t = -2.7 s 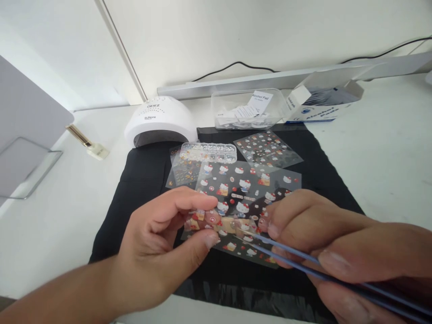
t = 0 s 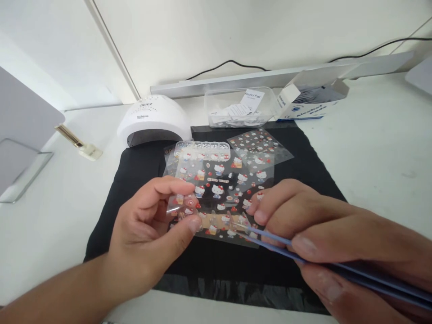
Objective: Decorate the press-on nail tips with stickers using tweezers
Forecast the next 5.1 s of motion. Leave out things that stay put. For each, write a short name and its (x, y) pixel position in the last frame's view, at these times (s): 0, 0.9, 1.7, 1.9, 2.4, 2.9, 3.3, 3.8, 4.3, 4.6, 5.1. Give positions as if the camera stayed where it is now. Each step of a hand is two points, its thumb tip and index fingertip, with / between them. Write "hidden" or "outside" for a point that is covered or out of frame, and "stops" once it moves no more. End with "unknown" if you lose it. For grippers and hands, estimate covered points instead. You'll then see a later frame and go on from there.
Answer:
blue tweezers: hidden (340, 258) hidden hidden (347, 213) (351, 218) hidden hidden (362, 267) (348, 271) (355, 274)
Hello Kitty sticker sheet: (221, 189) (225, 190) (210, 179) (192, 163) (192, 163) (192, 165) (208, 173) (208, 172) (204, 173) (202, 175) (206, 176)
left hand: (198, 214)/(195, 189) (209, 224)/(222, 205) (194, 205)/(188, 186) (180, 185)/(171, 165) (180, 183)/(172, 165) (182, 186)/(174, 168) (196, 200)/(192, 178) (195, 200)/(190, 178) (197, 210)/(199, 184) (201, 216)/(210, 201) (201, 215)/(208, 202)

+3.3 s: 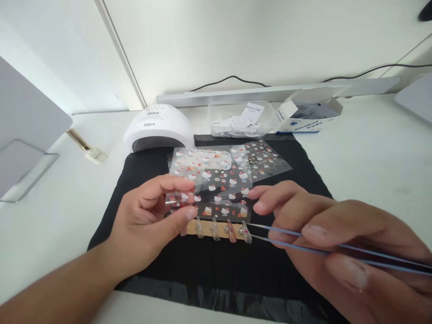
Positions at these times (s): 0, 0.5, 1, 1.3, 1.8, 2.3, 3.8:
blue tweezers: (344, 252) (358, 260) (348, 276) (337, 280) (343, 282) (344, 280) (364, 296)
left hand: (198, 208)/(195, 187) (197, 208)/(194, 187) (199, 217)/(203, 193) (202, 224)/(212, 210) (203, 223)/(210, 210) (203, 225)/(213, 209) (200, 224)/(214, 228)
right hand: (325, 262)/(314, 254) (319, 261)/(297, 246) (285, 264)/(286, 263) (278, 269)/(276, 270) (277, 265)/(278, 263) (284, 267)/(284, 268) (289, 274)/(291, 283)

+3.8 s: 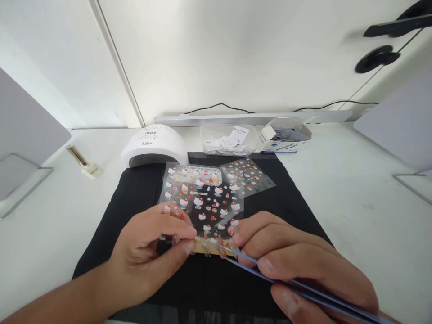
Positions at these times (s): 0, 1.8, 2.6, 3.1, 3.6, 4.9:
blue tweezers: (311, 292) (286, 288) (291, 272) (290, 276) (310, 286) (288, 273)
Hello Kitty sticker sheet: (202, 203) (197, 215) (213, 227) (211, 229) (211, 231) (211, 227)
left hand: (189, 237)/(200, 241) (182, 222)/(176, 195) (191, 235)/(189, 198) (186, 228)/(182, 203) (184, 226)/(187, 209) (180, 223)/(173, 216)
right hand: (263, 281)/(257, 283) (273, 294)/(252, 287) (275, 275)/(259, 266) (275, 277)/(256, 268) (264, 280)/(255, 274) (266, 267)/(253, 263)

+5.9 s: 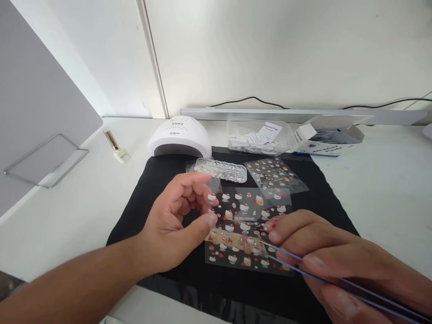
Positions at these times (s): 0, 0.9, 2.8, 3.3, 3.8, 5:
blue tweezers: hidden outside hidden hidden hidden (347, 185)
Hello Kitty sticker sheet: (248, 225) (190, 183) (186, 192) (168, 196) hidden (169, 205)
clear sticker sheet with faint pale designs: hidden hidden (203, 198) (203, 198) (202, 196) (172, 177)
left hand: (213, 215)/(213, 179) (177, 164)/(168, 151) (192, 198)/(194, 166) (169, 178)/(174, 164) (203, 185)/(192, 160) (178, 172)/(170, 154)

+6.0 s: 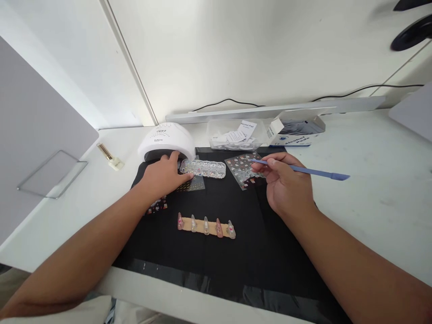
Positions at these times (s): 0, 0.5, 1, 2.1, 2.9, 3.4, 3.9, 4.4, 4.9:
blue tweezers: (302, 169) (301, 170) (300, 205) (267, 235) (261, 246) (258, 244) (263, 240) (261, 242) (256, 238)
sticker sheet with yellow hearts and colorful outlines: (191, 182) (185, 178) (187, 191) (200, 215) (199, 218) (197, 215) (203, 213) stops
left hand: (191, 173)/(179, 157) (180, 172)/(177, 153) (179, 187)/(168, 163) (191, 217)/(193, 202) (195, 222)/(194, 199) (191, 216)/(189, 195) (196, 226)/(199, 207) (191, 220)/(198, 205) (191, 222)/(196, 203)
right hand: (268, 150)/(262, 145) (267, 151)/(262, 145) (276, 204)/(266, 204) (242, 230)/(227, 226) (243, 243)/(225, 233) (242, 245)/(223, 236) (243, 238)/(230, 229) (244, 244)/(228, 233) (244, 241)/(229, 231)

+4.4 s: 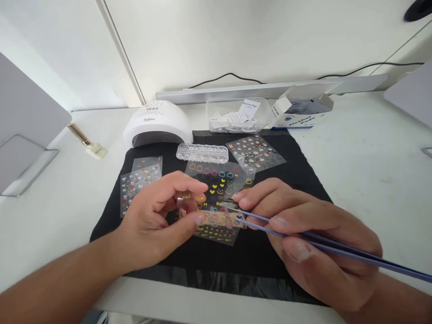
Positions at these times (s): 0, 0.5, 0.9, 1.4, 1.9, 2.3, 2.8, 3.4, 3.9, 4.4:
blue tweezers: (327, 243) (319, 237) (318, 245) (321, 250) (319, 247) (314, 245) (316, 249) (321, 249) (320, 255) (327, 241)
sticker sheet with yellow hearts and colorful outlines: (216, 202) (217, 201) (217, 199) (219, 196) (224, 198) (226, 194) (227, 202) stops
left hand: (201, 213)/(214, 194) (200, 215)/(211, 192) (201, 214)/(212, 195) (199, 211)/(214, 195) (203, 214)/(215, 199) (205, 215)/(216, 204) (207, 216)/(220, 208) (203, 214)/(218, 204) (203, 215)/(218, 204) (207, 217)/(223, 203)
right hand: (288, 244)/(272, 233) (289, 239)/(272, 230) (279, 240)/(265, 237) (260, 241)/(258, 245) (265, 243)/(259, 247) (266, 240)/(258, 243) (263, 238)/(257, 245) (283, 238)/(270, 243) (264, 243)/(259, 248) (287, 239)/(278, 238)

